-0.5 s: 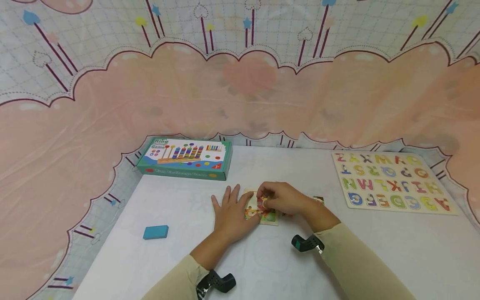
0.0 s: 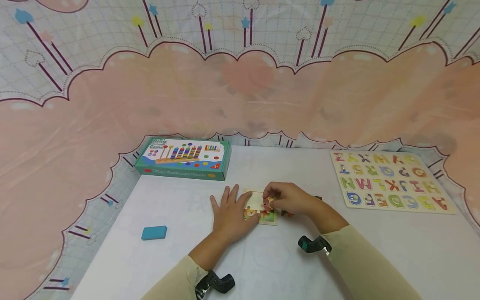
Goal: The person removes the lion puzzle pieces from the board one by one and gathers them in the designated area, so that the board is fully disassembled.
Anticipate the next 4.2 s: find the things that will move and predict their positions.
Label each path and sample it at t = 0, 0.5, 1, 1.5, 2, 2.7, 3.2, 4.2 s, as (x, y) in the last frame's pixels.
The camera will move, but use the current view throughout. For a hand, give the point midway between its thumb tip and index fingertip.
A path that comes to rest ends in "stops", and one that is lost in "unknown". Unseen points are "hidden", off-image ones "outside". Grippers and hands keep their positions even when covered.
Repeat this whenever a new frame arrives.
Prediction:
red lion-mane puzzle piece: (269, 203) (277, 207) (289, 207) (299, 211) (302, 214) stops
right hand: (263, 201) (272, 204) (283, 205) (292, 208) (295, 211) (295, 213) (295, 211) (270, 201)

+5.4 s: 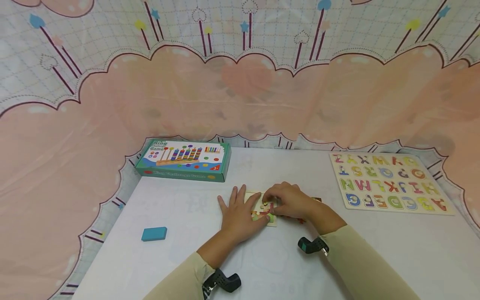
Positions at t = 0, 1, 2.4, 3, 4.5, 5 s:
cream and brown edge puzzle piece: (267, 206) (266, 203) (297, 209) (308, 214) (309, 214) hidden
right hand: (262, 207) (262, 202) (292, 208) (303, 212) (303, 212) (284, 210)

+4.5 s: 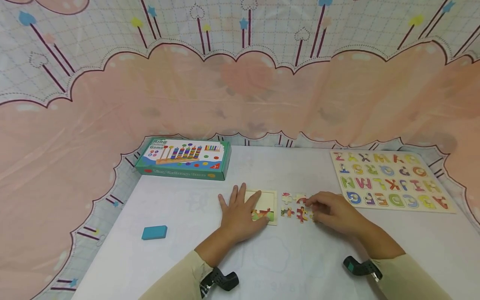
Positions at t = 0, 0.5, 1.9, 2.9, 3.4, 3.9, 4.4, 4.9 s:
orange and green corner puzzle piece: hidden (249, 214) (249, 214) (250, 213) (249, 213) (249, 211) (266, 207) (282, 215)
left hand: (259, 203) (247, 204) unknown
right hand: (304, 211) (285, 210) (247, 209) (248, 210) (245, 210) (246, 206) (262, 203) (279, 210)

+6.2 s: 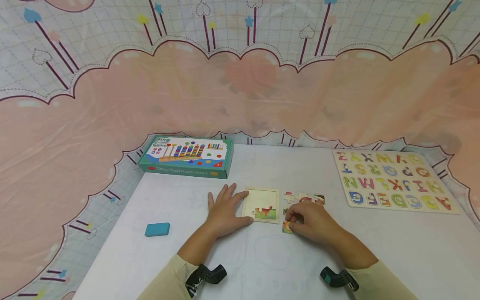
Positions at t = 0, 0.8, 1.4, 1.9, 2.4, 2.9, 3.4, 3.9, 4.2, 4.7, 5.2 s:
green and orange edge puzzle piece: (261, 213) (261, 213) (260, 214) (260, 215) (260, 215) (260, 213) (260, 213) (261, 212) (261, 212) (270, 211) (288, 218)
right hand: (283, 224) (270, 210) (252, 209) (254, 213) (256, 212) (256, 211) (256, 209) (257, 208) (257, 206) (267, 205) (283, 213)

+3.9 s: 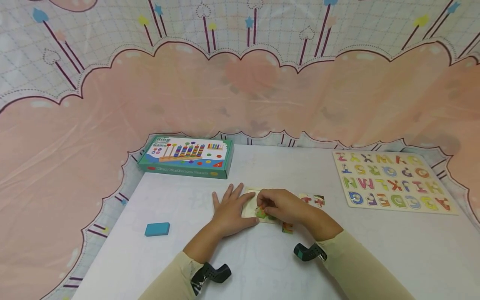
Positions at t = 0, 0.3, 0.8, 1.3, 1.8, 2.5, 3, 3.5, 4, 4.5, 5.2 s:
green and orange edge puzzle piece: (261, 212) (260, 212) (270, 211) (288, 218) (300, 229) (303, 231) stops
right hand: (257, 208) (257, 206) (266, 205) (283, 213) (293, 224) (294, 229) (290, 221) (277, 211) (265, 212) stops

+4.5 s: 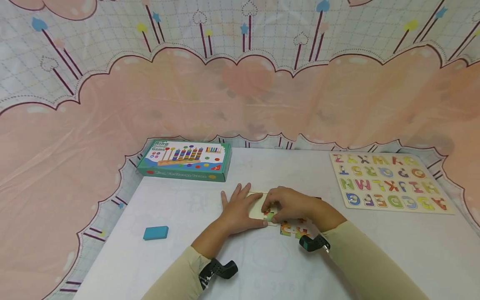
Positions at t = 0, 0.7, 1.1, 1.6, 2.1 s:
green corner puzzle piece: (269, 215) (269, 215) (274, 214) (290, 216) (304, 224)
right hand: (263, 217) (263, 214) (268, 211) (284, 213) (298, 222)

